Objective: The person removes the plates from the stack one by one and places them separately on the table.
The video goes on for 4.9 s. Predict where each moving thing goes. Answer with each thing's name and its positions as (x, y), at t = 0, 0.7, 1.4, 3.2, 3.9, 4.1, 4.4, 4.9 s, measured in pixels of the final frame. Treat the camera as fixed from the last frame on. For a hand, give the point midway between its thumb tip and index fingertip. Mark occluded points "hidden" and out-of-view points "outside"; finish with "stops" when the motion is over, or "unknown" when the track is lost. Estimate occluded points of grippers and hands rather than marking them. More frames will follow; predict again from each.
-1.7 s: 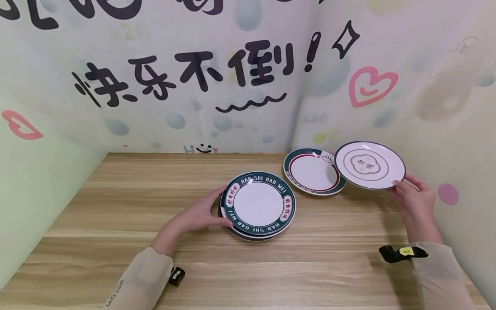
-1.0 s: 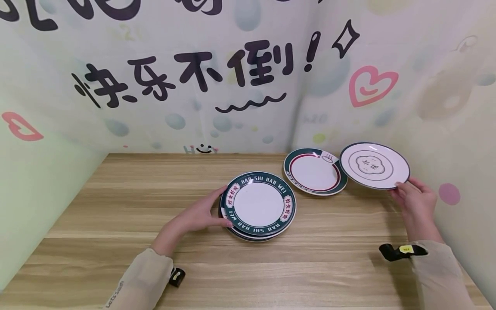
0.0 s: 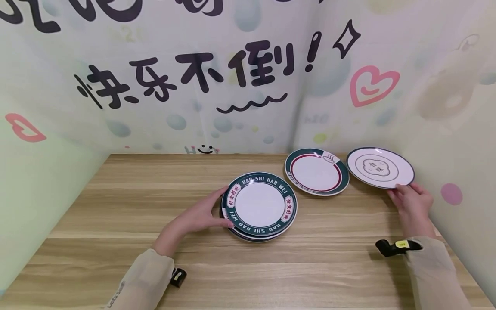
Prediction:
right hand: (397, 183) (394, 183) (394, 187) (371, 172) (354, 169) (348, 168) (340, 170) (331, 172)

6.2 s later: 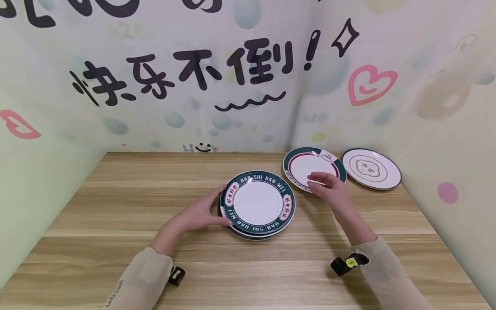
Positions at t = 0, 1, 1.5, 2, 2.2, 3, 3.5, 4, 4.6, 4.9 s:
right hand: (309, 178) (301, 184) (296, 187) (293, 189) (292, 189) (291, 188) stops

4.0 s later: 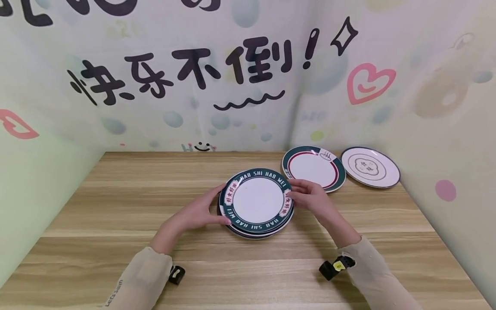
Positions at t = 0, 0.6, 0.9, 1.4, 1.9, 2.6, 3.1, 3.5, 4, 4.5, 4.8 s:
green-rimmed HAO SHI HAO WEI plate: (257, 200) (258, 199) (260, 197) (266, 193) (273, 191) (284, 191) (296, 191) (307, 191) (320, 191) (333, 193) (341, 195)
right hand: (286, 186) (287, 186) (289, 184) (295, 181) (303, 181) (315, 182) (326, 183) (337, 184) (350, 186) (365, 191) (373, 194)

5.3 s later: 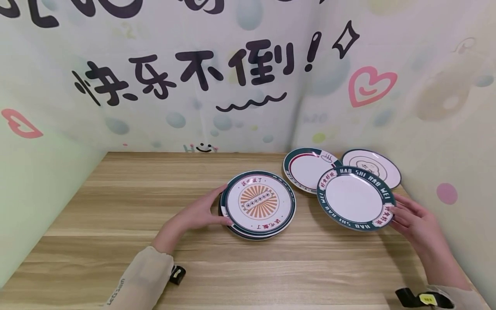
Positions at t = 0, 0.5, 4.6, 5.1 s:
green-rimmed HAO SHI HAO WEI plate: (356, 198) (366, 200) hidden hidden
right hand: (389, 201) (400, 205) unknown

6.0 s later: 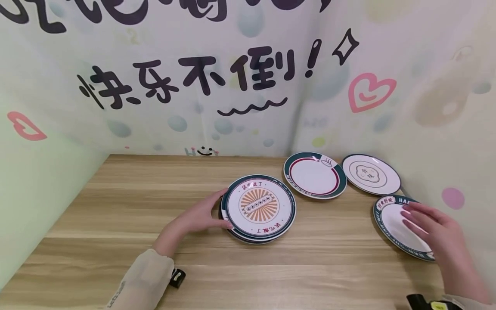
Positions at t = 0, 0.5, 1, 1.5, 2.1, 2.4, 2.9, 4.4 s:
white plate with orange sunburst: (258, 207) (258, 207) (258, 207) (258, 207) (259, 206) (259, 207) (263, 205) (339, 227)
right hand: (408, 207) (346, 191) (315, 191) (296, 196) (288, 199) (289, 198) (291, 197) (366, 220)

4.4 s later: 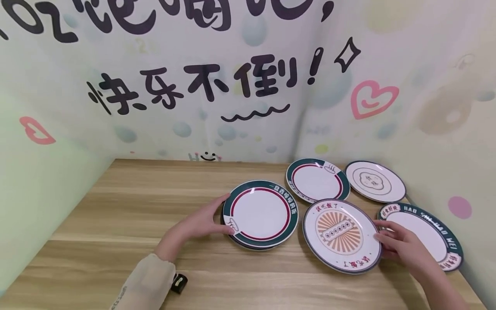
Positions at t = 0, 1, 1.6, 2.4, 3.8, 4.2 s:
green-rimmed plate with red ring: (260, 214) (260, 214) (260, 214) (260, 214) (246, 208) (237, 198)
right hand: (370, 228) (374, 237) (373, 235) (351, 212) (279, 215) (279, 216)

